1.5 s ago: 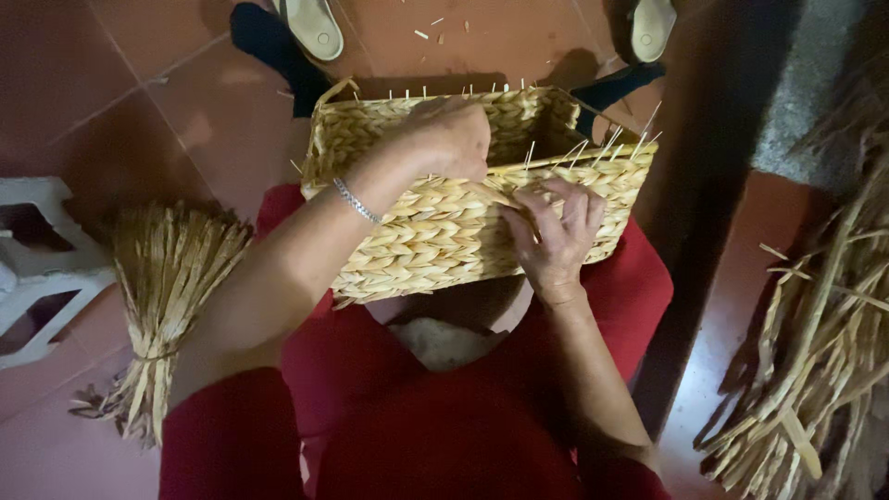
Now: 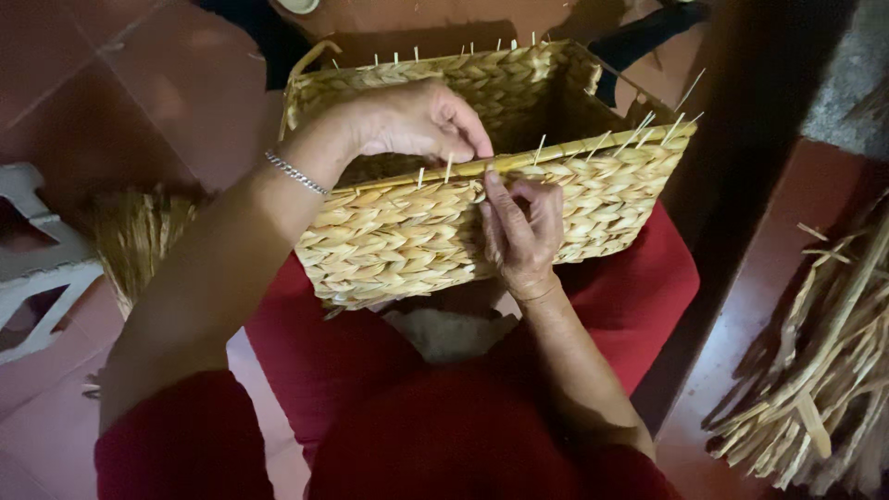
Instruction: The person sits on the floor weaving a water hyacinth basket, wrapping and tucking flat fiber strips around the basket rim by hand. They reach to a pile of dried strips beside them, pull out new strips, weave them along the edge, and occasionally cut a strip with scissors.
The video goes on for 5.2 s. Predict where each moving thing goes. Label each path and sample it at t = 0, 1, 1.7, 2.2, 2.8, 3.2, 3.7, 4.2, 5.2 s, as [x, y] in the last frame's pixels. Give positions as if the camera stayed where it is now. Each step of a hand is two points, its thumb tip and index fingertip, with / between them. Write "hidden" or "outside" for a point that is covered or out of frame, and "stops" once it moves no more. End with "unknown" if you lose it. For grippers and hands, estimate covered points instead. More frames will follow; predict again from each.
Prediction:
woven water hyacinth basket: [479, 174] [488, 177] [487, 179] [453, 223] [415, 167] [425, 164] [427, 164] [433, 181] [475, 193]
dried fiber strip: hidden hidden hidden hidden hidden hidden hidden [782, 374] [706, 307]
left hand: [472, 157]/[485, 156] [504, 164]/[514, 158] [506, 180]/[482, 176] [398, 166]/[398, 146] [371, 124]/[360, 120] [377, 123]/[367, 118] [371, 138]/[364, 126] [380, 121]/[365, 121] [555, 312]/[580, 265]
right hand: [485, 194]/[490, 174] [486, 203]/[506, 188] [482, 204]/[509, 186] [500, 259]/[523, 246] [783, 395]/[797, 396] [805, 412]/[812, 408] [848, 428]/[867, 437] [791, 388]/[808, 403] [719, 309]/[711, 298]

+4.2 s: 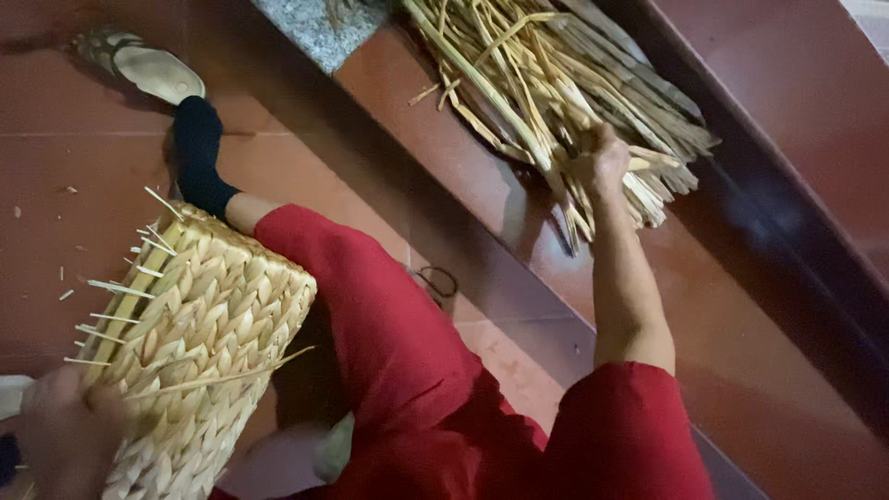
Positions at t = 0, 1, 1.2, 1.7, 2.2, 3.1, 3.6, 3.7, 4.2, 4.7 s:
woven water hyacinth basket: [195, 354] [125, 367] [125, 367] [125, 367] [125, 367] [103, 353] [95, 356] [98, 354] [123, 349] [84, 362]
dried fiber strip: [549, 132] [362, 209] [353, 210] [353, 226] [299, 221] [227, 218] [228, 224] [229, 221] [247, 208] [227, 216]
left hand: [96, 383]/[88, 395] [285, 343]/[250, 304] [280, 352]/[273, 334] [248, 379]/[246, 371] [209, 356]/[192, 349] [164, 356]/[142, 345] [153, 364]/[128, 352] [157, 358]/[130, 347] [145, 330]/[119, 305] [130, 333]/[102, 298]
right hand: [563, 131]/[583, 123] [377, 196]/[364, 197] [356, 222]/[343, 221] [413, 130]/[416, 135] [217, 333]/[198, 331] [136, 313]/[122, 311] [138, 317]/[127, 313] [137, 318]/[123, 314] [182, 329]/[144, 301] [145, 297]/[100, 302]

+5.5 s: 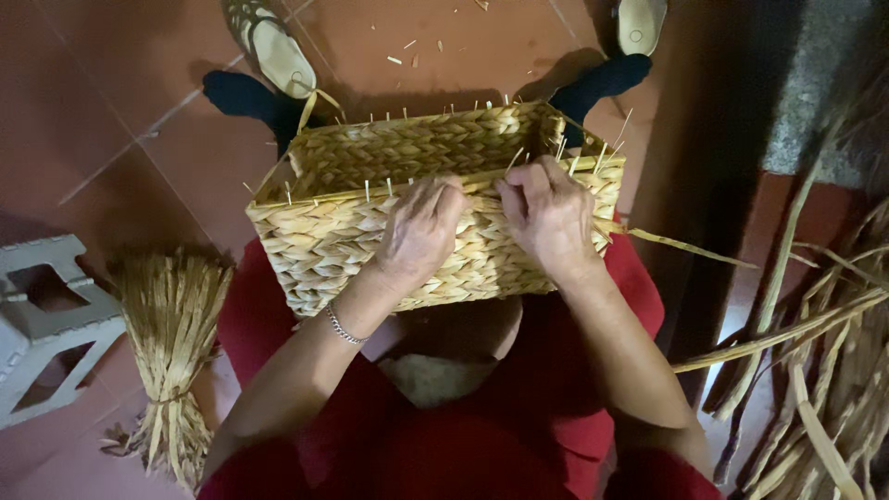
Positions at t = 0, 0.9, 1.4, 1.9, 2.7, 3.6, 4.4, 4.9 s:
woven water hyacinth basket: [438, 206] [406, 237] [412, 218] [408, 220] [425, 231] [425, 231] [428, 208] [426, 208]
dried fiber strip: [614, 228] [532, 238] [537, 227] [532, 221] [605, 245] [605, 245] [598, 222] [600, 222]
dried fiber strip: hidden [727, 422] [727, 422] [738, 402] [669, 354] [614, 263] [567, 198] [562, 192]
left hand: [460, 202]/[452, 200] [371, 182]/[363, 182] [379, 164]/[362, 175] [364, 162]/[354, 163] [479, 277]/[496, 278] [462, 235]/[464, 223] [448, 207]/[445, 206] [449, 180]/[449, 174]
right hand: [503, 183]/[517, 182] [671, 310]/[685, 312] [781, 466]/[775, 468] [714, 394]/[727, 407] [641, 342]/[641, 343] [492, 233]/[496, 229] [475, 189]/[485, 180] [495, 187]/[501, 179]

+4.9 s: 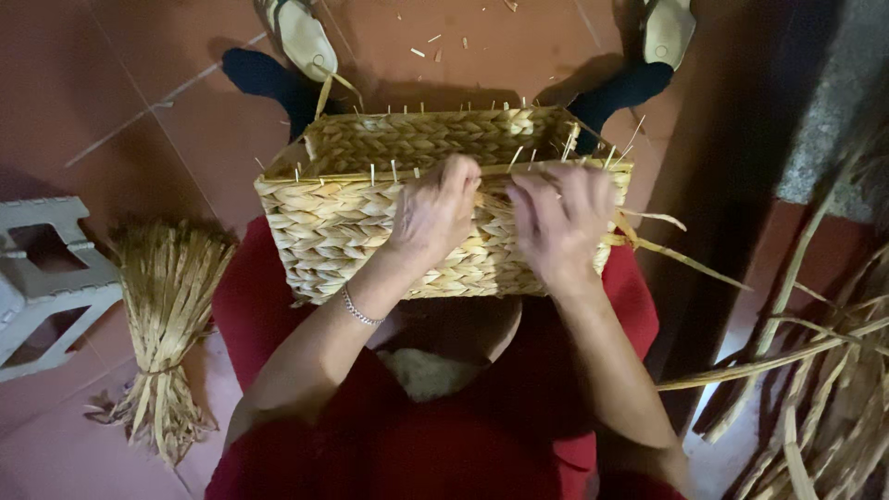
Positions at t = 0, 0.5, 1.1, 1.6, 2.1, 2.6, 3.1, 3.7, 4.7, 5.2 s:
dried fiber strip: [583, 201] [595, 201] [581, 177] [593, 187] [612, 203] [597, 201] [576, 177] [613, 177] [610, 188] [616, 181]
left hand: [466, 178]/[467, 173] [476, 182]/[499, 158] [510, 185]/[499, 180] [482, 180]/[481, 186] [482, 160]/[505, 125] [509, 177]/[521, 167] [521, 211]/[516, 192] [503, 189]/[501, 187] [538, 154]/[522, 180] [523, 211]/[548, 182]
right hand: [514, 189]/[523, 182] [535, 227]/[550, 215] [556, 168]/[570, 162] [531, 184]/[567, 191] [632, 195]/[669, 208] [566, 223]/[579, 214] [577, 172]/[578, 156] [546, 183]/[578, 182] [571, 210]/[587, 202] [584, 191]/[586, 183]

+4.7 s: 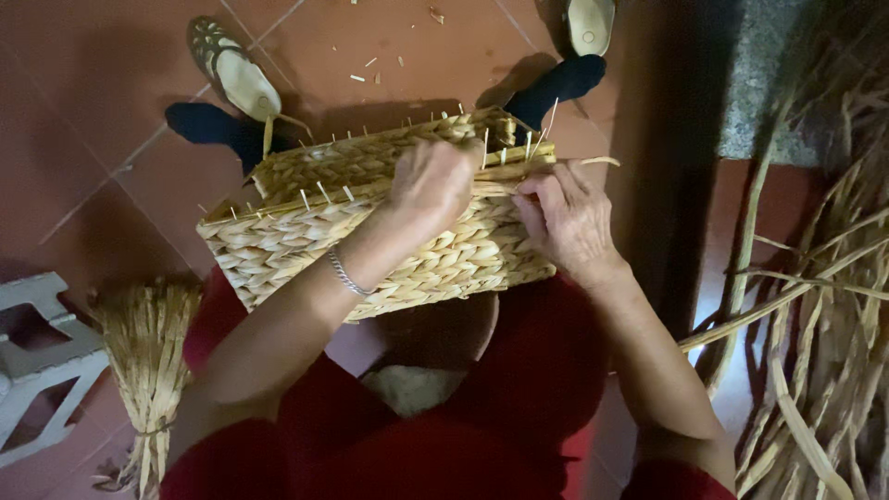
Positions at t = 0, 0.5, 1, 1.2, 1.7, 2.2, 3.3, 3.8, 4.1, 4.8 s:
dried fiber strip: [542, 171] [538, 163] [533, 163] [529, 162] [552, 170] [536, 191] [532, 165] [522, 195] [536, 180] [543, 173]
left hand: [475, 151]/[468, 178] [470, 207]/[487, 175] [468, 186]/[466, 186] [461, 176]/[457, 180] [460, 165]/[470, 136] [458, 172]/[485, 148] [482, 188]/[486, 179] [486, 167]/[477, 168] [479, 159]/[489, 138] [500, 182]/[525, 162]
right hand: [515, 199]/[526, 188] [514, 179]/[511, 170] [498, 161]/[527, 152] [500, 168]/[530, 163] [579, 170]/[608, 160] [527, 204]/[539, 189] [517, 160]/[539, 147] [529, 183]/[541, 179] [543, 187]/[561, 181] [563, 177]/[574, 167]

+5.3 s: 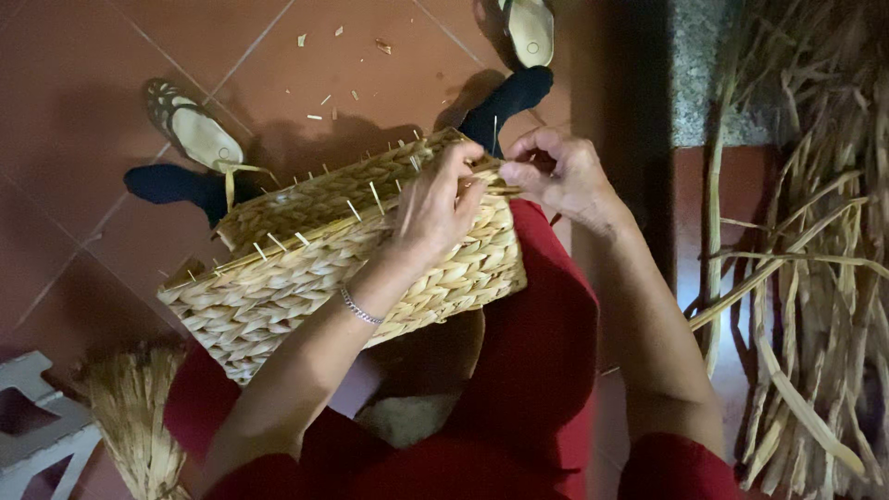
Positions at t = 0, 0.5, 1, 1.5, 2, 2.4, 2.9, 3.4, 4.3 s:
dried fiber strip: [503, 181] [500, 191] [513, 177] [538, 210] [559, 173] [488, 189] [485, 182] [479, 177] [431, 182]
left hand: [484, 184]/[475, 158] [464, 187]/[461, 185] [476, 173]/[466, 154] [478, 176]/[472, 172] [476, 198]/[472, 187] [479, 220]/[474, 208] [469, 217]/[486, 204] [473, 220]/[486, 217] [481, 203]/[471, 204]
right hand: [505, 173]/[515, 161] [503, 186]/[517, 184] [525, 194]/[525, 176] [557, 218]/[555, 210] [553, 187]/[554, 187] [496, 215]/[497, 208] [487, 236]/[492, 208] [500, 228]/[509, 210] [501, 204]/[498, 197]

